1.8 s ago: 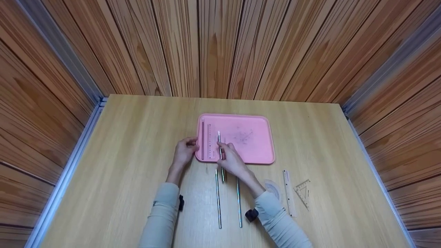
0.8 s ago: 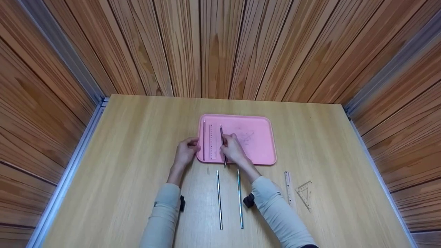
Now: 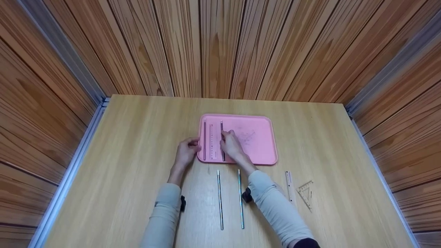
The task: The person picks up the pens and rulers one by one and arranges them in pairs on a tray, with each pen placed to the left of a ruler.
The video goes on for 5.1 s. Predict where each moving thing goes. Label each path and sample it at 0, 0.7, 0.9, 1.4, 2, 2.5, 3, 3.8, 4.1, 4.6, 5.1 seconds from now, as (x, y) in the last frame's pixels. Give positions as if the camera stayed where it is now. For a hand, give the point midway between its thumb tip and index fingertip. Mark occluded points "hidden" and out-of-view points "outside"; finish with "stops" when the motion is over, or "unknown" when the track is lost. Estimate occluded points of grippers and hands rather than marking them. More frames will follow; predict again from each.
right hand: (225, 136) (224, 139) (226, 142) (237, 149) (254, 161) (264, 170) (269, 184) (268, 185) (269, 185) (269, 185) (270, 179)

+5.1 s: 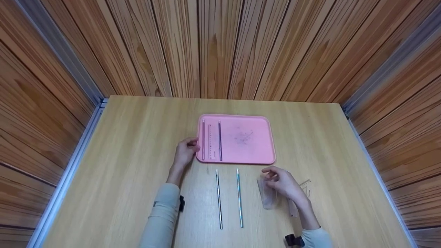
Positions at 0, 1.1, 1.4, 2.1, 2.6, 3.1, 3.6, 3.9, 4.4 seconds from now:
clear plastic protractor: (267, 193) (250, 166) (246, 154) (237, 148) (233, 145) stops
right hand: (268, 178) (254, 153) (250, 147) (242, 140) (237, 136) (234, 136) (234, 138) (231, 138) (225, 148)

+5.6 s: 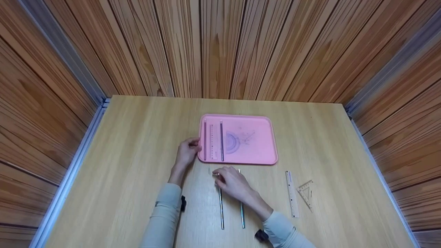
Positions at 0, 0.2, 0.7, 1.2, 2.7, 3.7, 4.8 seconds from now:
dark pencil: (220, 200) (220, 200) (220, 200) (220, 200) (233, 175) (242, 155) (242, 143)
right hand: (217, 177) (217, 181) (218, 189) (220, 191) (234, 165) (242, 146) (243, 136)

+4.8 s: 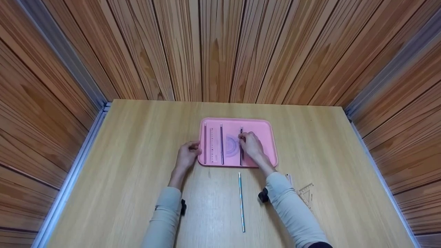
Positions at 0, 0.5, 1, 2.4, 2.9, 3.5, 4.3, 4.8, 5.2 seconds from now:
clear straight ruler: (289, 180) (289, 180) (289, 180) (289, 180) (289, 180) (289, 180) (303, 195) (304, 197) (305, 199)
right hand: (243, 139) (243, 139) (243, 138) (269, 162) (278, 171) (286, 180) stops

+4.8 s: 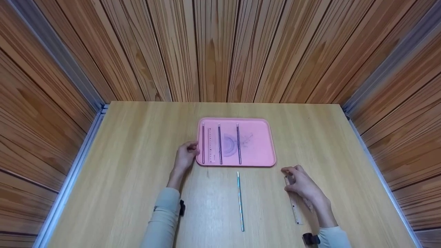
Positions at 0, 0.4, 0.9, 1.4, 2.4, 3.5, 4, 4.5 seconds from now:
clear straight ruler: (294, 200) (295, 202) (293, 203) (286, 196) (271, 178) (260, 157) (256, 151) (252, 146)
right hand: (287, 179) (286, 179) (285, 177) (282, 173) (272, 157) (262, 137) (259, 132) (258, 127)

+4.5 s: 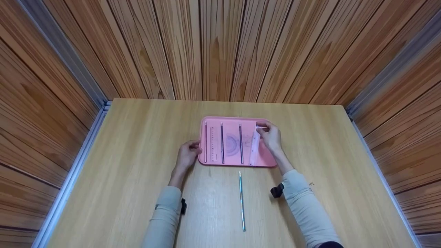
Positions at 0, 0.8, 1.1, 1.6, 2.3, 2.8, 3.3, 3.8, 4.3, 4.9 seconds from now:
right hand: (260, 127) (254, 137) (252, 140) (250, 141) (245, 164) (243, 182) (241, 193) (241, 198) (241, 199) (244, 196)

